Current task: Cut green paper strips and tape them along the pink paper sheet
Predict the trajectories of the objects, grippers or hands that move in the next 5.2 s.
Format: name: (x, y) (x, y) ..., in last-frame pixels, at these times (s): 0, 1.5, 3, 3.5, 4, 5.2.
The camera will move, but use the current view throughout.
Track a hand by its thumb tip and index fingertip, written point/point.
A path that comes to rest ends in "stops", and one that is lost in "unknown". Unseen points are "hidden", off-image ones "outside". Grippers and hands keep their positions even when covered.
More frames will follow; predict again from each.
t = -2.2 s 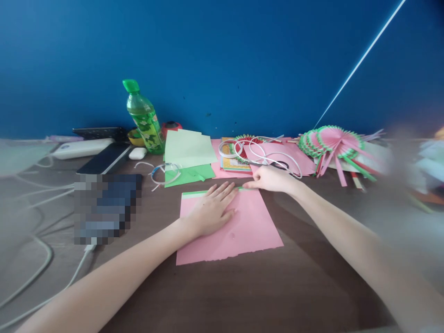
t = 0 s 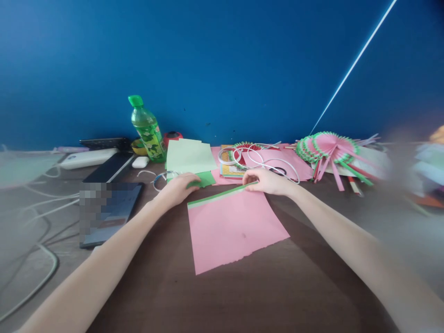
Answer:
pink paper sheet with green edge: (233, 224) (228, 216) stops
green paper strip: hidden (205, 186) (209, 180) (208, 185) (205, 190) (202, 200)
black-handled scissors: (262, 173) (262, 173) hidden (267, 173) hidden (261, 190)
left hand: (198, 187)/(201, 184) (202, 166)/(200, 161) (216, 182)/(214, 182) (212, 185)/(207, 185) (209, 181)/(202, 183) (208, 197)/(212, 198)
right hand: (247, 189)/(245, 186) (219, 194)/(217, 199) (251, 177)/(246, 181) (279, 178)/(273, 169) unknown

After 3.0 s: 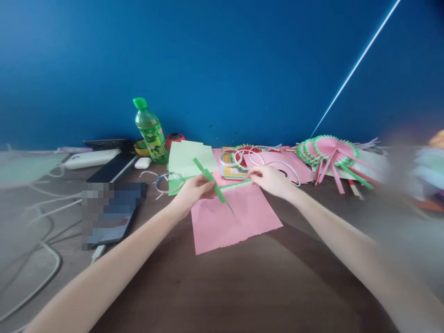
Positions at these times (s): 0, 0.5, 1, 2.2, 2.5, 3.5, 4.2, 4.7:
green paper strip: (212, 181) (210, 186) (208, 191) (205, 201) (212, 199) (220, 207) stops
black-handled scissors: hidden (268, 175) hidden (262, 192) (261, 198) (258, 205) stops
left hand: (218, 183)/(216, 184) (215, 186)/(210, 186) (212, 182)/(205, 185) (212, 198)/(215, 199) (210, 199)/(212, 199) (211, 207)/(226, 204) (205, 206)/(225, 205) (205, 205)/(226, 205)
right hand: (253, 178)/(248, 183) (280, 180)/(274, 171) unknown

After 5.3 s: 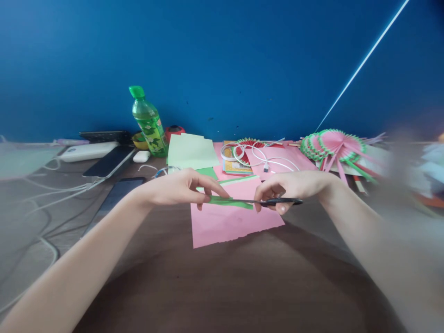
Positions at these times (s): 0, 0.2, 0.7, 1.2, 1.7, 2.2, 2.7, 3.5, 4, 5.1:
green paper strip: (224, 202) (225, 202) (225, 204) (225, 205) (224, 202) (225, 199) (225, 198) (211, 162) (212, 165) (208, 163)
black-handled scissors: (260, 202) (260, 202) (260, 204) (260, 205) (260, 202) (259, 200) (259, 200) (237, 181) stops
left hand: (204, 199)/(227, 200) (206, 200)/(227, 200) (208, 202)/(229, 202) (207, 200)/(230, 202) (208, 203)/(228, 199) (209, 201)/(227, 198) (210, 197)/(226, 188) (219, 167)/(221, 176) (223, 171)/(225, 184) (214, 164)/(214, 175)
right hand: (276, 220)/(258, 213) (277, 220)/(258, 213) (271, 220)/(258, 215) (273, 222)/(259, 216) (271, 220)/(259, 215) (269, 214)/(258, 213) (268, 212)/(258, 211) (238, 193)/(234, 189) stops

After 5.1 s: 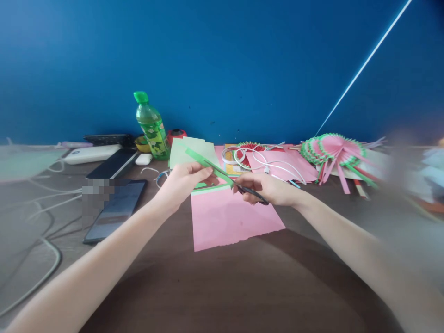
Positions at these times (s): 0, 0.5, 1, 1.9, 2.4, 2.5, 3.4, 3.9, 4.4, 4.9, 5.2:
green paper strip: (211, 167) (212, 167) (217, 173) (220, 174) (222, 176) (222, 176) (223, 177) (223, 179) (216, 177) (218, 181) (225, 189)
black-handled scissors: (237, 185) (238, 185) (238, 186) (238, 185) (238, 185) (238, 185) (239, 185) (238, 186) (247, 173) (248, 171) (250, 182)
left hand: (216, 168)/(216, 179) (215, 168)/(217, 179) (221, 174)/(224, 187) (220, 170)/(221, 177) (220, 173)/(222, 184) (221, 174)/(223, 184) (218, 172)/(223, 179) (217, 172)/(219, 181) (212, 172)/(211, 178) (214, 178)/(212, 181) (221, 186)/(219, 189)
right hand: (239, 197)/(234, 194) (239, 197)/(234, 194) (238, 197)/(231, 193) (237, 197)/(232, 192) (238, 198)/(231, 193) (237, 199)/(231, 193) (239, 198)/(233, 193) (237, 198)/(233, 193) (241, 174)/(240, 177) (256, 180)/(253, 174) (252, 183)/(249, 178)

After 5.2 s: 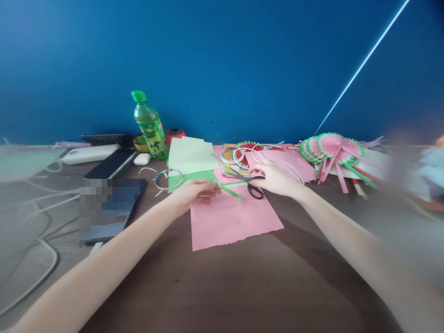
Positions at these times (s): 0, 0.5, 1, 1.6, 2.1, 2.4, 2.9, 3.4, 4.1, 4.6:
green paper strip: (223, 189) (235, 200) (224, 205) (221, 205) (225, 256) (229, 263) (227, 202) (216, 190) (228, 192) (228, 192)
roll of white tape: (168, 179) (168, 179) (169, 179) (171, 178) (189, 178) (190, 173) (176, 164) (174, 163) (204, 176) (205, 174)
left hand: (220, 185)/(218, 189) (216, 195)/(217, 201) (191, 191)/(190, 197) (173, 187)/(172, 187) (194, 179)/(192, 180) (198, 178)/(195, 178) (184, 169)/(180, 169) (179, 164)/(183, 162) (212, 180)/(218, 178) (216, 187)/(224, 180)
right hand: (251, 182)/(247, 178) (240, 203)/(239, 206) (235, 205)/(238, 206) (231, 195)/(231, 199) (227, 203)/(228, 202) (220, 279)/(222, 259) (225, 203)/(225, 204) (215, 193)/(208, 195) (224, 174)/(218, 165) (226, 173)/(220, 172)

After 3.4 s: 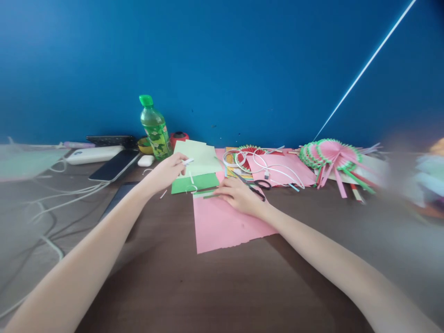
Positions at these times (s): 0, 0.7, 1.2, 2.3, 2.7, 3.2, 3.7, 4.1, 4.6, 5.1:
green paper strip: (221, 192) (235, 194) (235, 194) (235, 194) (235, 194) (235, 194) (235, 194) (235, 194) hidden hidden
roll of white tape: (182, 166) (214, 179) (214, 177) (210, 178) (213, 179) (212, 181) (203, 166) (187, 182) (177, 183) (177, 183)
short piece of white tape: hidden hidden hidden hidden hidden (231, 171) (231, 163) (227, 188) stops
left hand: (186, 166)/(190, 165) (219, 182)/(224, 181) (222, 189)/(229, 183) (225, 186)/(217, 181) (227, 185)/(229, 186) (217, 182)/(226, 191) (203, 165)/(208, 174) (196, 187)/(196, 183) (220, 184)/(219, 189) (221, 184)/(222, 191)
right hand: (220, 195)/(213, 197) (231, 177)/(225, 168) (232, 177)/(227, 175) (230, 175)/(231, 168) (233, 171)/(233, 166) (240, 163)/(244, 158) (243, 169)/(244, 160) (230, 184)/(227, 174) (227, 187)/(227, 180) (228, 186)/(225, 188)

